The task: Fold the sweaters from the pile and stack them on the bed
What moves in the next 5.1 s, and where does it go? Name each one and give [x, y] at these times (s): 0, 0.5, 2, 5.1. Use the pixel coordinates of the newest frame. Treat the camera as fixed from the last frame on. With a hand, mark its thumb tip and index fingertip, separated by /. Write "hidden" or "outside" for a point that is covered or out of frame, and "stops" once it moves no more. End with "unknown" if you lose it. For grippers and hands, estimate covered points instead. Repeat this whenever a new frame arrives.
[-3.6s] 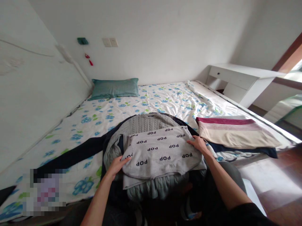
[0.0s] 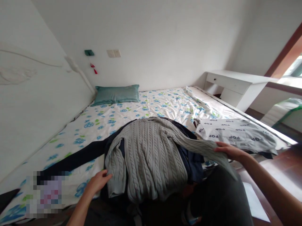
gray cable-knit sweater: [151, 154] [151, 155] [153, 165] [155, 157]
left hand: [110, 174]/[106, 178] [71, 160]/[67, 157] [114, 204]/[107, 204] unknown
right hand: [213, 150]/[211, 148] [232, 123]/[230, 121] [201, 178]/[200, 175] [232, 116]/[231, 116]

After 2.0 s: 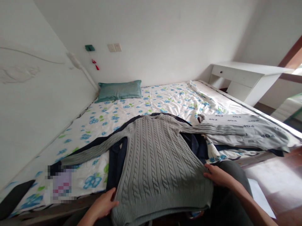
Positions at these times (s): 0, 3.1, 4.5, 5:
gray cable-knit sweater: [157, 160] [158, 152] [152, 151] [154, 152]
right hand: [205, 174]/[204, 171] [240, 111]/[239, 111] [159, 136]/[158, 136] [171, 129]/[171, 129]

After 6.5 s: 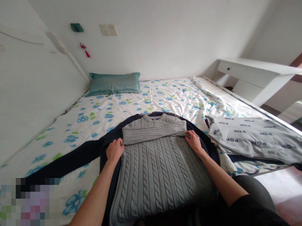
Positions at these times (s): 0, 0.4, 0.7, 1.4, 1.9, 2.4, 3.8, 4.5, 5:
gray cable-knit sweater: [158, 162] [159, 161] [159, 160] [161, 155] [162, 156] [161, 144] [167, 168] [167, 168] [167, 166]
left hand: [121, 144]/[122, 144] [122, 143]/[122, 141] [125, 138]/[124, 136] [131, 118]/[129, 116] [133, 115]/[131, 113] [119, 128]/[117, 121] [129, 185]/[125, 176] [148, 178]/[148, 163] [148, 198]/[155, 194]
right hand: [187, 137]/[184, 132] [185, 132]/[186, 129] [180, 127]/[184, 123] [181, 111]/[182, 109] [181, 111]/[183, 109] unknown

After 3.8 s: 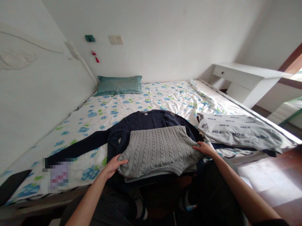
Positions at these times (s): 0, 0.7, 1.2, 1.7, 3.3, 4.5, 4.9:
gray cable-knit sweater: [159, 151] [159, 149] [159, 147] [160, 151] [157, 153] [158, 158] [161, 158]
left hand: [129, 159]/[127, 155] [144, 155]/[145, 145] [143, 169]/[149, 167] [153, 158]/[155, 156] [125, 155]/[128, 157] [129, 171]/[126, 162] [131, 163]/[130, 156]
right hand: [193, 146]/[195, 146] [187, 142]/[187, 136] [182, 171]/[174, 167] [173, 158]/[170, 155] [189, 151]/[187, 150] [196, 154]/[195, 147] [197, 146]/[194, 140]

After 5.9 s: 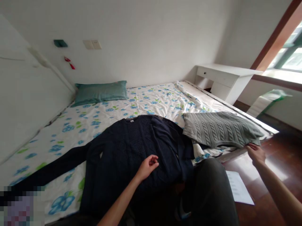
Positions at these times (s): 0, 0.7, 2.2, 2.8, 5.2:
navy textured knit sweater: [137, 154] [130, 163] [129, 164] [128, 166] [134, 161]
left hand: [160, 165]/[158, 161] [146, 193]/[151, 181] [122, 181]/[125, 177] [140, 197]/[151, 186] [62, 170]/[59, 171]
right hand: [243, 145]/[241, 143] [178, 157]/[182, 149] [208, 128]/[205, 125] [175, 167]/[181, 170] [180, 164]/[180, 164]

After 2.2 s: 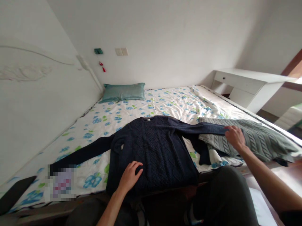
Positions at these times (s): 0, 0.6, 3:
left hand: [141, 168]/[143, 166] [156, 186]/[167, 178] [96, 151]/[94, 152]
right hand: [227, 132]/[224, 128] [191, 165]/[197, 169] [195, 163]/[195, 165]

